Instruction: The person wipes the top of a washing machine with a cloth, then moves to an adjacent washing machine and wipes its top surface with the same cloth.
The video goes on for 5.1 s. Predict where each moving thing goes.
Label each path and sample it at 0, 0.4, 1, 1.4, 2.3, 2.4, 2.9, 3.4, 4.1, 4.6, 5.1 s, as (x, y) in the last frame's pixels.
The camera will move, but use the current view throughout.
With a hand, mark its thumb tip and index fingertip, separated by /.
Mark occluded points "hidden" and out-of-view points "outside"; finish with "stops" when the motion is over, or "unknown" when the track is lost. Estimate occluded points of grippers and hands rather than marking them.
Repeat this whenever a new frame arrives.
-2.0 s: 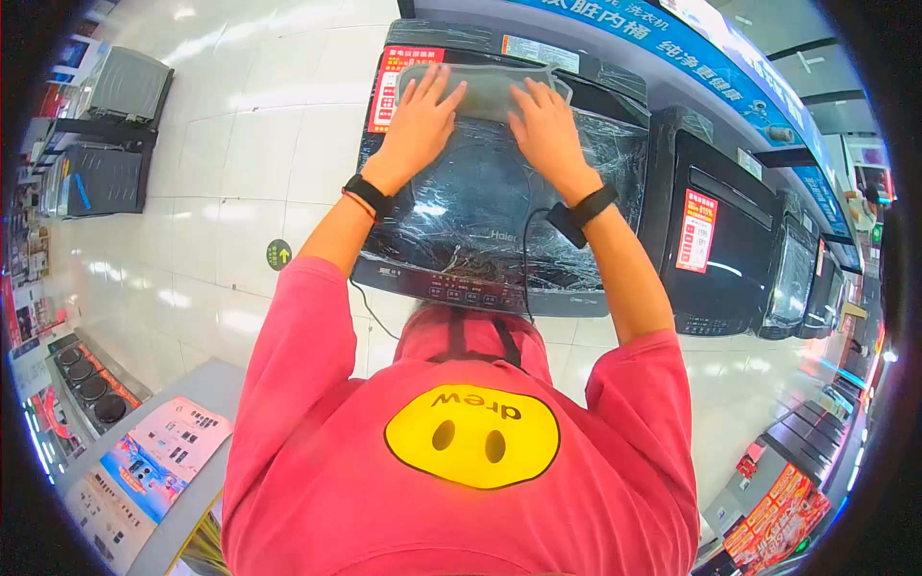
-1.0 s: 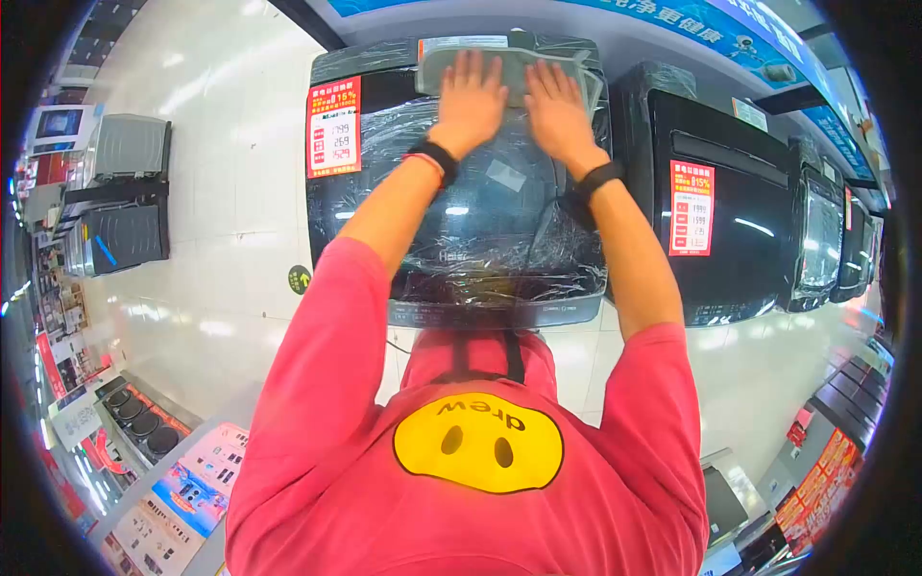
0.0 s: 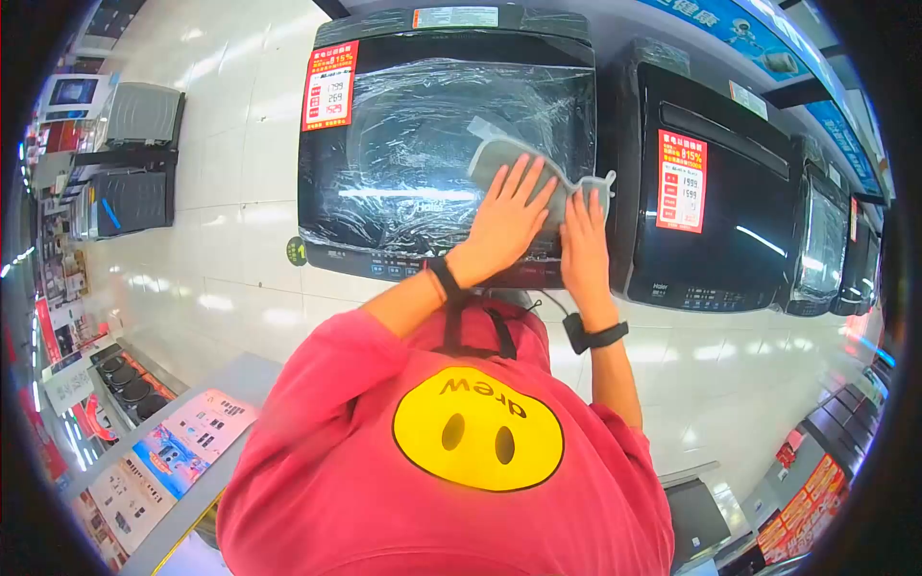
gray cleaning cloth: (543, 183) (531, 245) (491, 258) (387, 265) (363, 268) (351, 266) (446, 277) (555, 277) (364, 267) (339, 258) (416, 268)
left hand: (544, 214)/(554, 180) (522, 275)/(535, 240) (474, 284)/(485, 252) (376, 284)/(375, 254) (350, 281)/(347, 255) (342, 282)/(340, 258) (435, 300)/(435, 273) (546, 306)/(553, 279) (351, 284)/(353, 265) (330, 270)/(326, 248) (403, 292)/(404, 266)
right hand: (566, 227)/(570, 195) (547, 287)/(552, 254) (496, 298)/(501, 266) (404, 301)/(394, 270) (376, 296)/(370, 267) (363, 297)/(355, 268) (459, 307)/(452, 278) (560, 303)/(568, 274) (392, 312)/(373, 282) (365, 289)/(343, 268) (448, 295)/(423, 272)

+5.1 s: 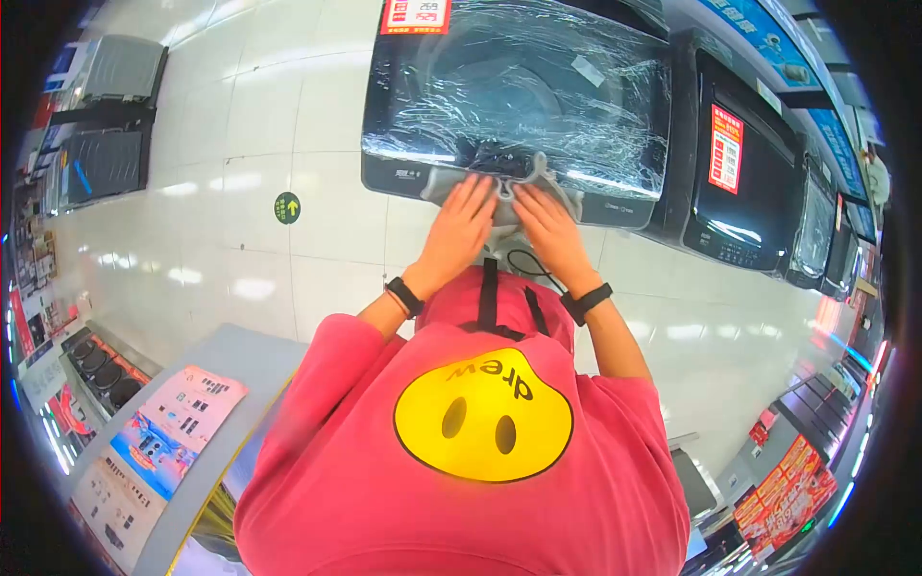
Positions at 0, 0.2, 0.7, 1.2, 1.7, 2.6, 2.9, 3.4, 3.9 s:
gray cleaning cloth: (503, 196) (542, 205) (600, 214) (666, 241) (721, 235) (715, 232) (726, 228) (751, 234) (756, 231)
left hand: (484, 222)/(491, 192) (514, 237)/(531, 209) (564, 243)/(589, 222) (653, 251)/(675, 235) (702, 243)/(726, 233) (696, 248)/(711, 224) (707, 249)/(720, 221) (737, 256)/(744, 229) (745, 252)/(752, 227)
right hand: (533, 227)/(514, 199) (566, 229)/(555, 202) (616, 239)/(611, 222) (683, 269)/(687, 254) (732, 257)/(739, 242) (711, 251)/(723, 234) (729, 245)/(737, 226) (754, 244)/(762, 225) (757, 242)/(765, 223)

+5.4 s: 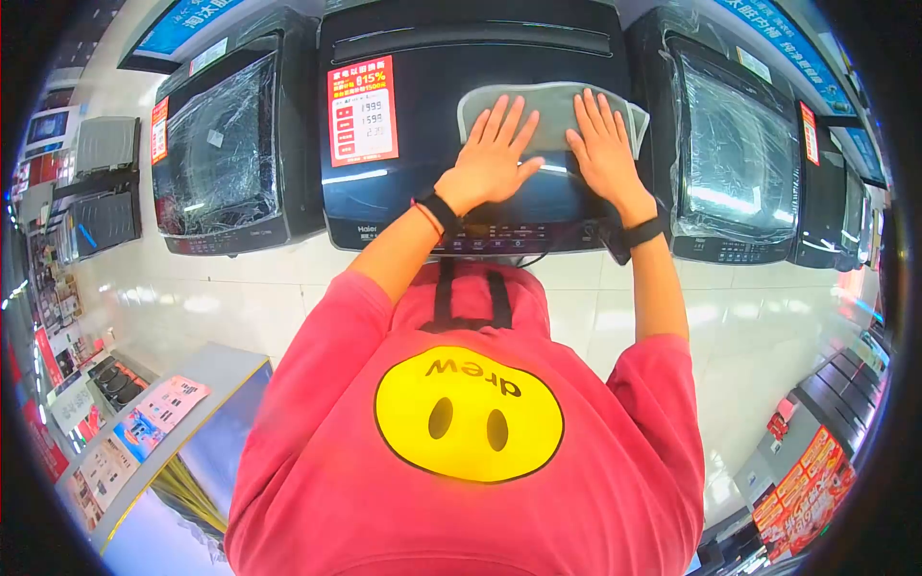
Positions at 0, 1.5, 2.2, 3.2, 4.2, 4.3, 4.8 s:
gray cleaning cloth: (552, 118) (553, 94) (493, 86) (501, 119) (484, 204) (484, 215) (529, 175)
left hand: (539, 163)/(535, 111) (536, 131)/(534, 89) (466, 110)/(470, 76) (484, 159)/(487, 120) (464, 246)/(473, 208) unknown
right hand: (570, 131)/(578, 96) (564, 110)/(574, 77) (507, 109)/(512, 72) (514, 138)/(522, 100) (498, 210)/(516, 178) (498, 222)/(514, 189) (542, 182)/(556, 147)

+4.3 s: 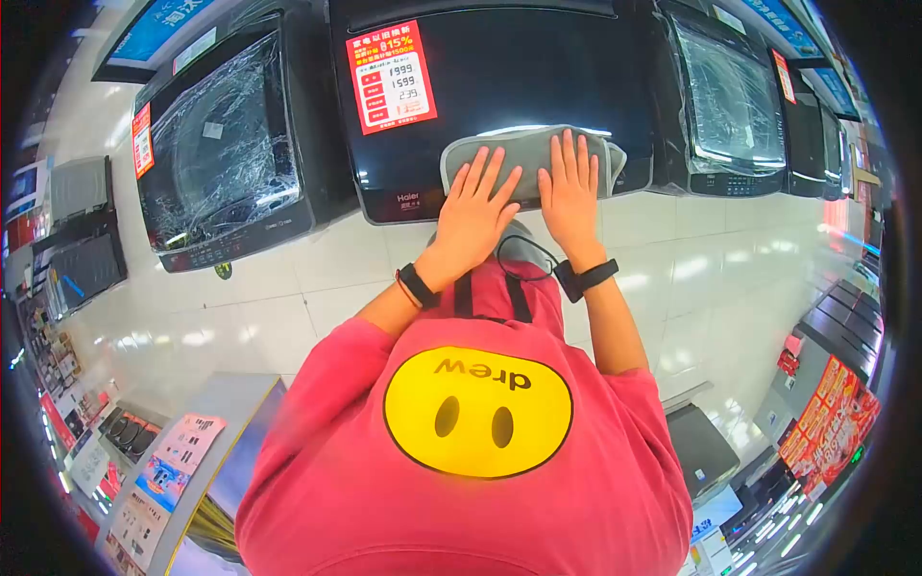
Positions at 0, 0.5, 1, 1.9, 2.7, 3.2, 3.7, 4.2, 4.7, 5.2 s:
gray cleaning cloth: (529, 167) (567, 125) (608, 123) (608, 106) (591, 133) (574, 82) (566, 125) (557, 125) (552, 124) (549, 94)
right hand: (543, 172)/(556, 138) (577, 132)/(586, 98) (618, 131)/(625, 97) (615, 114)/(618, 79) (596, 146)/(604, 108) (578, 94)/(587, 59) unknown

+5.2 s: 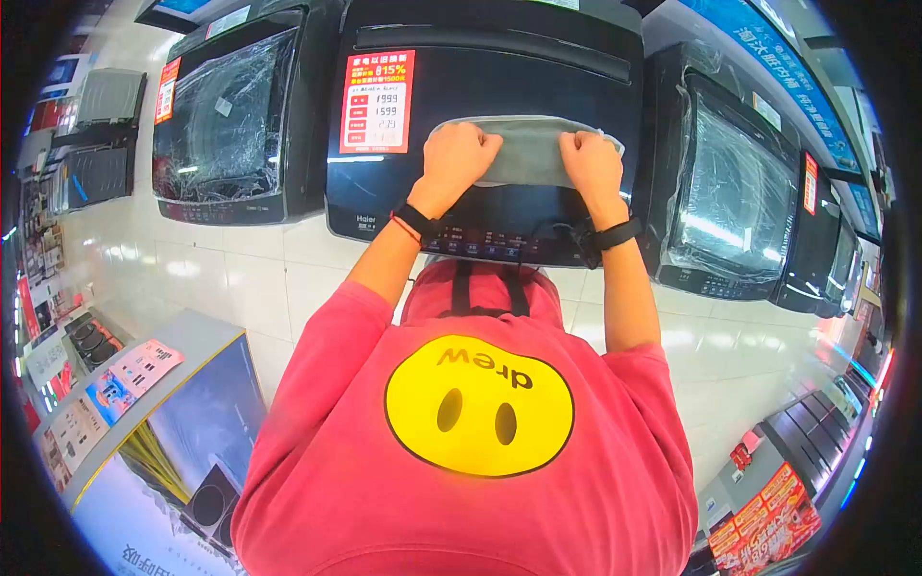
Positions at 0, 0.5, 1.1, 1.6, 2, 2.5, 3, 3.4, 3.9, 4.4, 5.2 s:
gray cleaning cloth: (529, 151) (525, 182) (528, 200) (538, 162) (526, 195) (533, 179) (522, 208) (528, 175) (525, 194) (523, 176) (520, 180)
left hand: (493, 139)/(475, 150) (488, 159)/(466, 176) (493, 184)/(474, 197) (501, 141)/(476, 156) (487, 177)/(466, 194) (490, 151)/(471, 166) (482, 185)/(463, 201) (487, 153)/(471, 166) (484, 172)/(465, 189) (498, 177)/(479, 178) (507, 185)/(479, 168)
right hand: (566, 133)/(572, 149) (566, 159)/(572, 182) (567, 183)/(576, 208) (574, 131)/(579, 157) (565, 171)/(578, 199) (569, 155)/(574, 183) (562, 188)/(566, 218) (570, 146)/(571, 177) (564, 171)/(567, 201) (553, 172)/(571, 181) (530, 189)/(561, 179)

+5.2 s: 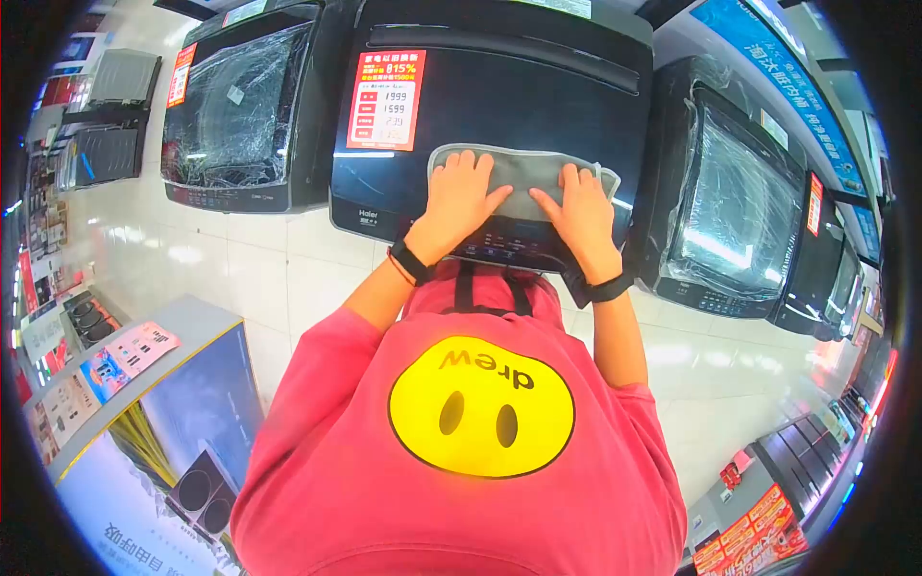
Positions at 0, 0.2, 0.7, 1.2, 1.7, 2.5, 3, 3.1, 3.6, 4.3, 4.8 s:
gray cleaning cloth: (523, 184) (524, 175) (524, 174) (525, 158) (523, 194) (528, 172) (530, 178) (531, 179) (530, 180) (530, 177) (542, 145)
left hand: (509, 188)/(483, 170) (513, 180)/(483, 162) (511, 179)/(485, 155) (515, 163)/(487, 141) (509, 197)/(481, 181) (512, 175)/(485, 156) (508, 187)/(481, 172) (511, 182)/(484, 168) (512, 182)/(485, 167) (512, 175)/(488, 156) (528, 146)/(501, 128)
right hand: (532, 193)/(563, 185) (534, 178)/(563, 170) (534, 181)/(562, 170) (535, 161)/(563, 153) (533, 200)/(562, 196) (576, 235)/(567, 209) (586, 479)/(577, 461) (595, 472)/(588, 450) (560, 464)/(540, 440) (539, 191)/(562, 169) (553, 159)/(578, 145)

